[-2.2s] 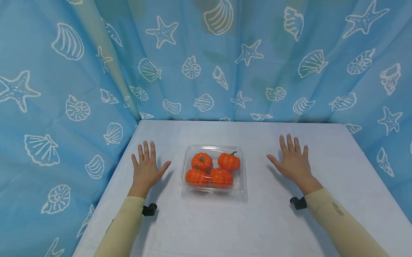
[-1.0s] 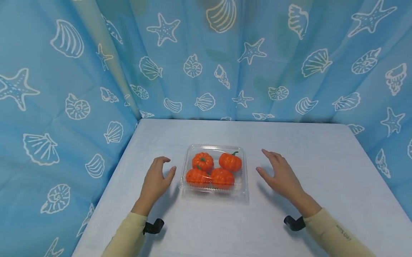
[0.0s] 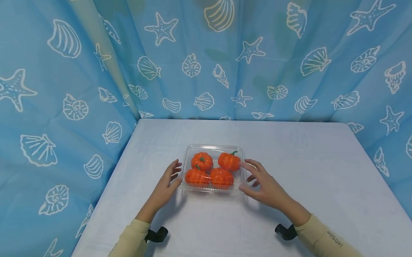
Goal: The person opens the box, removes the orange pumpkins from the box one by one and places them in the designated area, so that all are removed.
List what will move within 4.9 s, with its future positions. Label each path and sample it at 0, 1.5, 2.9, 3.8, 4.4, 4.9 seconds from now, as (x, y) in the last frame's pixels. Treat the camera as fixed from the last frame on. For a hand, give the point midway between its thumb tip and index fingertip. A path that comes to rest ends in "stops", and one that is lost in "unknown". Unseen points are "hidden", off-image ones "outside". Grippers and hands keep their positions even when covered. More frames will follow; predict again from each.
left hand: (185, 167) (192, 173) (190, 171) stops
right hand: (241, 174) (235, 178) stops

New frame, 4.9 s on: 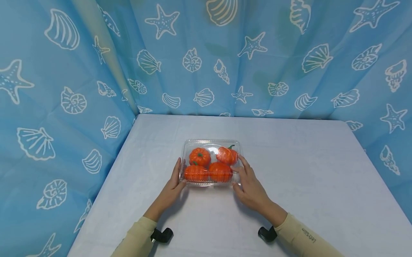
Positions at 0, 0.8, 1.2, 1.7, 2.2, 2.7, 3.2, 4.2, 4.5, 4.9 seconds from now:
right hand: (235, 174) (238, 173) (237, 173) (238, 175) (241, 173) (242, 171) (243, 168) (246, 163) (246, 160) (247, 154)

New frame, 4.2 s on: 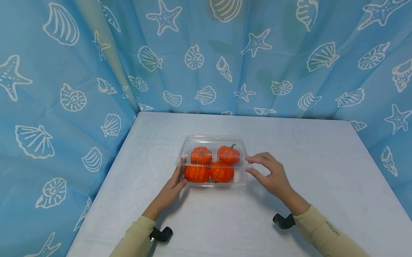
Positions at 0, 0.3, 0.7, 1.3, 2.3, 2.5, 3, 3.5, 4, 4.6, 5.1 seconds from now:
clear plastic clamshell box: (212, 161) (212, 161) (213, 160) (214, 157) (214, 153) (214, 152) (215, 151) (215, 150) (214, 150) (214, 151) (214, 153)
right hand: (248, 163) (248, 160) (249, 154) (252, 138) (250, 123) (249, 121) (249, 114) (247, 115) (245, 123) (244, 128) (244, 133)

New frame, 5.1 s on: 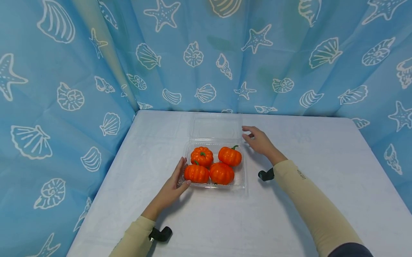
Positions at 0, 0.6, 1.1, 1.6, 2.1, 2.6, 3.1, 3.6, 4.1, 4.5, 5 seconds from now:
right hand: (244, 132) (245, 132) (247, 134) (245, 139) (239, 148) (233, 155) stops

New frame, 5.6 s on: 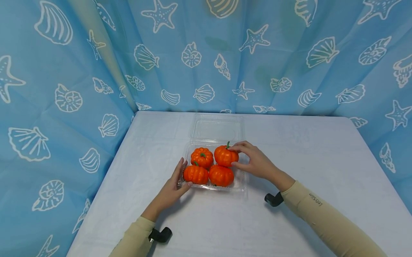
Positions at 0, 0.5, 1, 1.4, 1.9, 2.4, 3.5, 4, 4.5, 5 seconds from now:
small orange pumpkin: (226, 156) (227, 155) (230, 153) (233, 150) (238, 149) (244, 147) (262, 147) stops
right hand: (232, 156) (233, 156) (235, 154) (239, 153) (244, 152) (250, 150) (266, 149) stops

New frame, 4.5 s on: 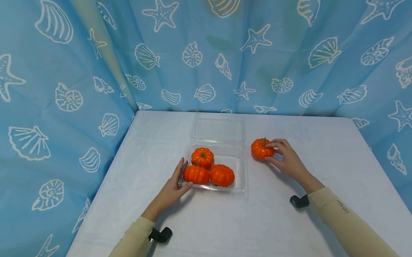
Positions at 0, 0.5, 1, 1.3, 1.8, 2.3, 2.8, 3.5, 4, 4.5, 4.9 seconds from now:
right hand: (267, 152) (267, 152) (268, 152) (268, 151) (264, 148) (253, 150) (245, 153) (229, 163) (221, 173) (222, 175) (225, 170)

